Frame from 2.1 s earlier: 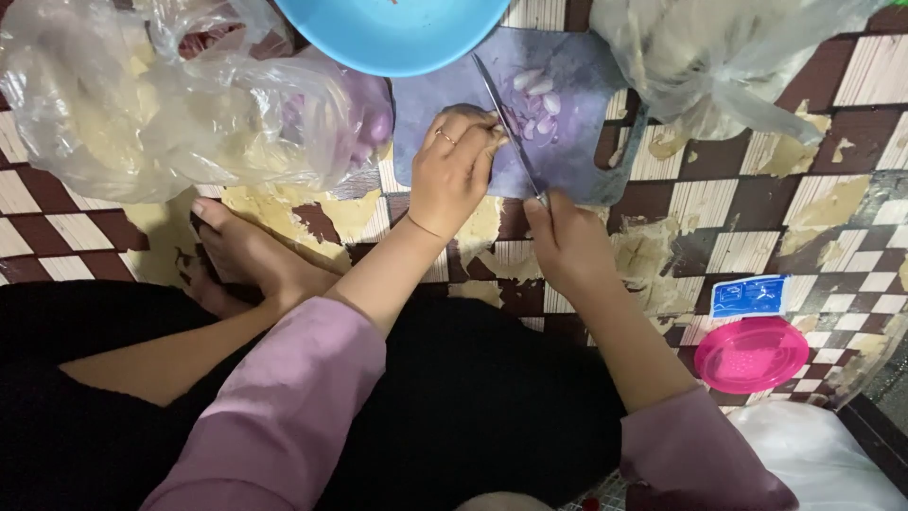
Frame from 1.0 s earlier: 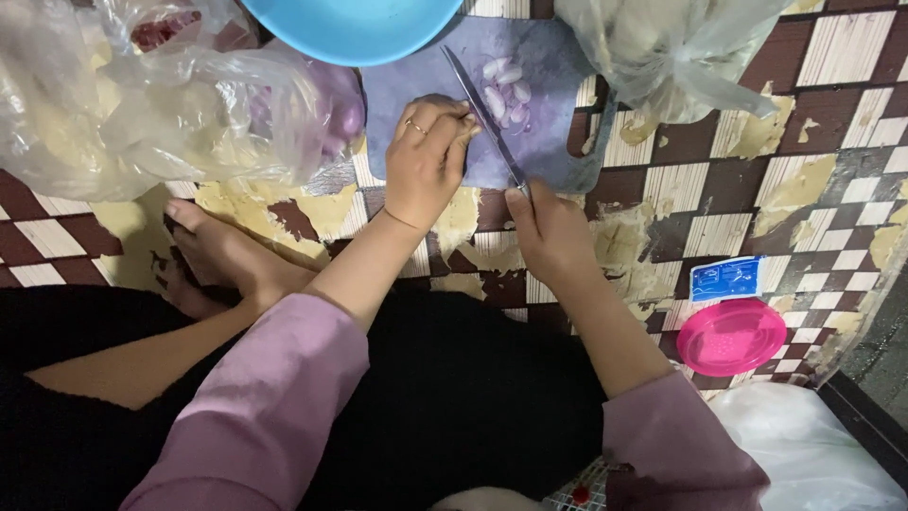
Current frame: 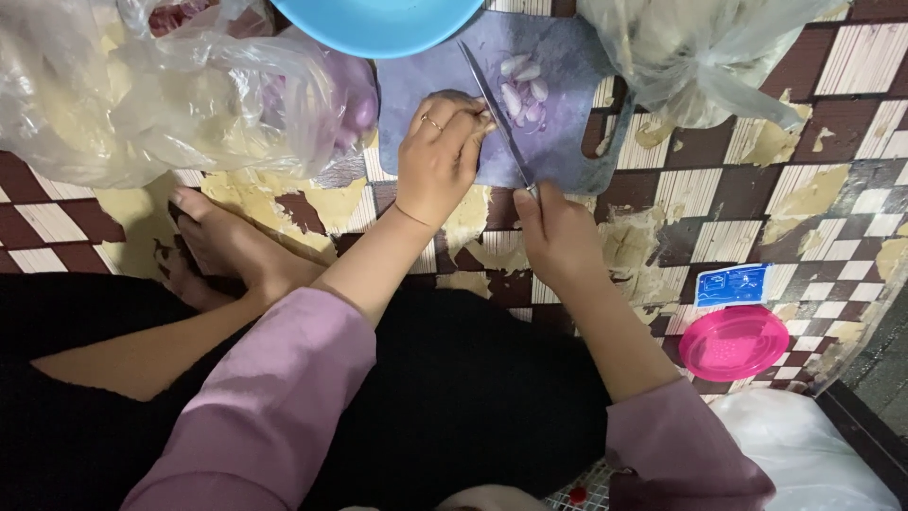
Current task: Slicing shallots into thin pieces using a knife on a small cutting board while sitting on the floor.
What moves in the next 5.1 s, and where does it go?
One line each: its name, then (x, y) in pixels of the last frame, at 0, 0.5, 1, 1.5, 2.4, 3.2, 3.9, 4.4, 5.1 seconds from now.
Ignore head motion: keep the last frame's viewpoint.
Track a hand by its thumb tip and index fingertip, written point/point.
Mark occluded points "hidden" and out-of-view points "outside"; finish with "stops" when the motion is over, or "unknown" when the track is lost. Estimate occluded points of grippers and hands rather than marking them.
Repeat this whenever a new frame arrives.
kitchen knife: (502, 125) (498, 115) (509, 127) (502, 124) (499, 124) (488, 110) (502, 120) stops
right hand: (525, 198)/(536, 214) (516, 188)/(532, 204) (530, 200)/(543, 217) (525, 196)/(538, 211) (522, 193)/(532, 216) (507, 181)/(523, 193) (524, 183)/(533, 216) (528, 185)/(534, 215) (517, 184)/(530, 208)

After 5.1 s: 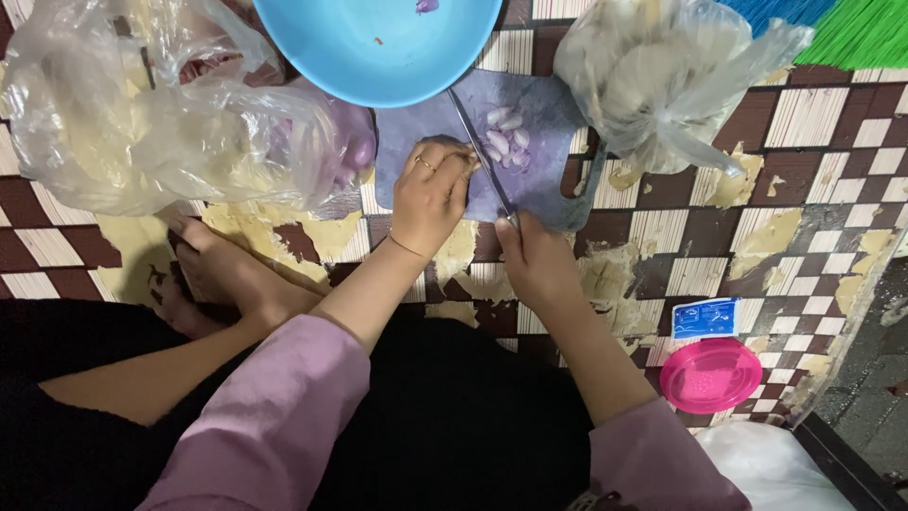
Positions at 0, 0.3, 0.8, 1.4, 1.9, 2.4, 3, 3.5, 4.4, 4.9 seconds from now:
right hand: (500, 223)/(512, 244) (492, 216)/(509, 239) (504, 220)/(519, 245) (507, 222)/(511, 252) (503, 220)/(511, 249) (496, 222)/(506, 245) (487, 212)/(503, 235) (502, 227)/(521, 247) (506, 225)/(507, 263) (525, 226)/(516, 271)

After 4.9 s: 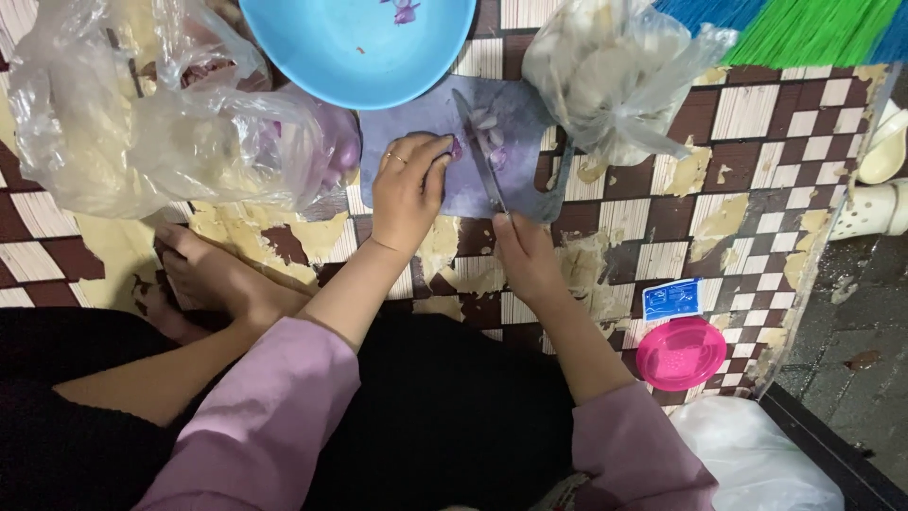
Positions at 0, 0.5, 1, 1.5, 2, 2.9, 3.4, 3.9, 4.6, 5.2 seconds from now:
kitchen knife: (482, 160) (495, 171) (520, 175) (545, 209) (600, 209) (561, 277) (412, 83) outside outside outside
purple-gray cutting board: (464, 146) (464, 146) (464, 146) (464, 146) (500, 120) (430, 196) (274, 49) (268, 29) (277, 45) (257, 5)
pile of shallot slices: (488, 138) (483, 134) (487, 136) (516, 138) (513, 141) (478, 204) outside hidden hidden hidden
left hand: (447, 154)/(451, 141) (453, 151)/(455, 140) (461, 153)/(459, 142) (460, 195)/(483, 163) (410, 142)/(400, 131) (290, 132)/(300, 128) outside outside outside outside
right hand: (505, 211)/(499, 255) (511, 211)/(508, 250) (532, 238)/(536, 257) (538, 263)/(557, 268) (596, 267)/(593, 266) (545, 336)/(562, 316) (410, 135)/(440, 126) (449, 27)/(453, 62) (472, 5)/(499, 38) (437, 23)/(459, 62)

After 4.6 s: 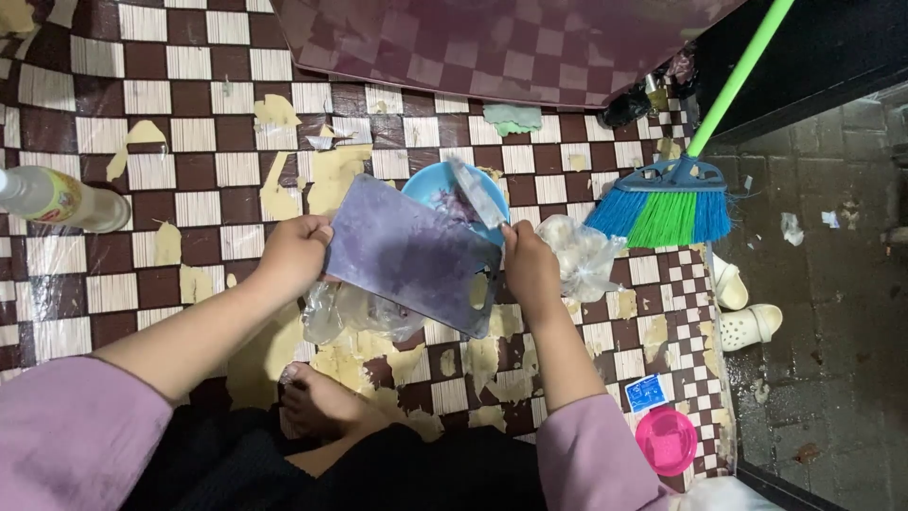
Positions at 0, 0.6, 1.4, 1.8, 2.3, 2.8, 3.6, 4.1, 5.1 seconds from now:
kitchen knife: (487, 206) (466, 215) (477, 223) (500, 225) (626, 311) (541, 263) (535, 251) (532, 288) (496, 251)
purple-gray cutting board: (413, 255) (410, 239) (409, 228) (411, 237) (501, 345) (450, 270) (471, 334) (475, 353) (486, 314)
left hand: (332, 232)/(340, 235) (338, 234)/(350, 230) (331, 219)/(339, 220) (331, 234)/(337, 237) (419, 360)/(428, 347) (383, 306)/(386, 294) (401, 356)/(409, 345) (405, 373)/(413, 364) (377, 315)/(387, 305)
right hand: (505, 231)/(513, 243) (486, 239)/(491, 256) (492, 267)/(501, 264) (518, 273)/(525, 270) (621, 372)/(621, 365) (558, 311)/(561, 312) (551, 299)/(560, 289) (558, 337)/(564, 315) (519, 300)/(522, 286)

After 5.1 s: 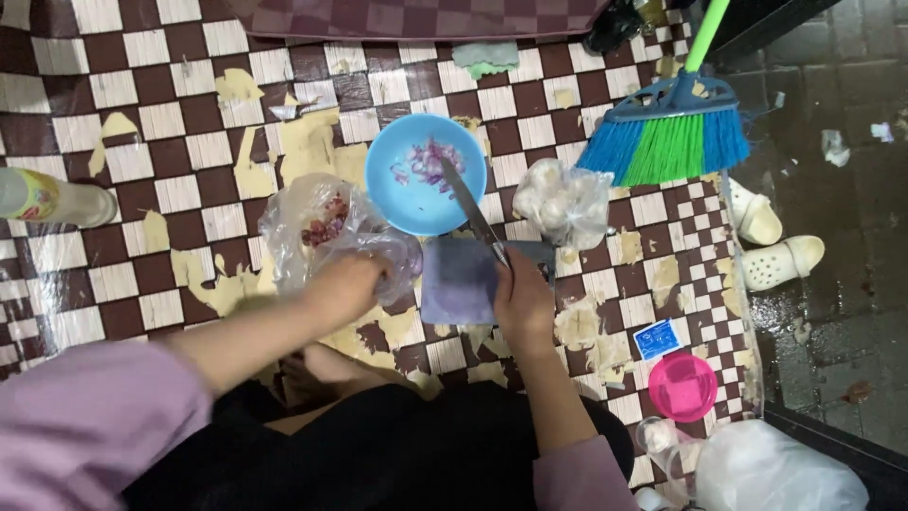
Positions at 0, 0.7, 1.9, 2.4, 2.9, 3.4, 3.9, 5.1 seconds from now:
kitchen knife: (475, 219) (550, 259) (518, 265) (498, 263) (517, 273) (523, 280) (517, 265) (557, 258)
left hand: (369, 294)/(379, 284) (409, 277)/(410, 275) (407, 285)/(399, 286) (409, 282)/(398, 283) (404, 282)/(397, 283) (401, 280)/(395, 279) (399, 278)/(393, 276) (482, 274)/(484, 265)
right hand: (502, 265)/(508, 251) (567, 323)/(568, 307) (531, 306)/(531, 293) (515, 299)/(514, 282) (537, 306)/(532, 290) (539, 311)/(536, 293) (533, 303)/(534, 285) (556, 291)/(563, 277)

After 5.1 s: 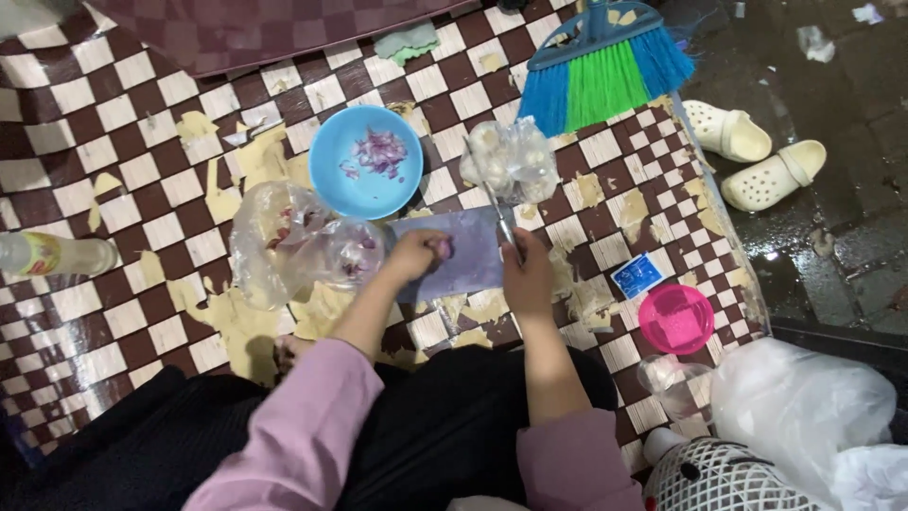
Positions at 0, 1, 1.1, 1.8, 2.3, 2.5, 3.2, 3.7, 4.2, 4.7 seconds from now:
kitchen knife: (498, 213) (497, 223) (504, 232) (473, 257) (461, 262) stops
purple-gray cutting board: (451, 253) (442, 250) (441, 245) (431, 250) stops
peeled purple shallot: (443, 248) (416, 240) (415, 236) (427, 245) (429, 241) (427, 241) (428, 235) stops
left hand: (447, 247)/(450, 239) (412, 245)/(413, 228) (413, 242)/(414, 227) (431, 247)/(424, 236) (436, 249)/(424, 238) (437, 249)/(426, 238) (437, 246)/(427, 236) stops
right hand: (502, 244)/(510, 230) (518, 263)/(516, 249) (528, 277)/(528, 260) (491, 287)/(490, 302) (474, 285)/(479, 292) (476, 290)/(481, 295) (484, 289)/(490, 292) (483, 295)/(488, 290) stops

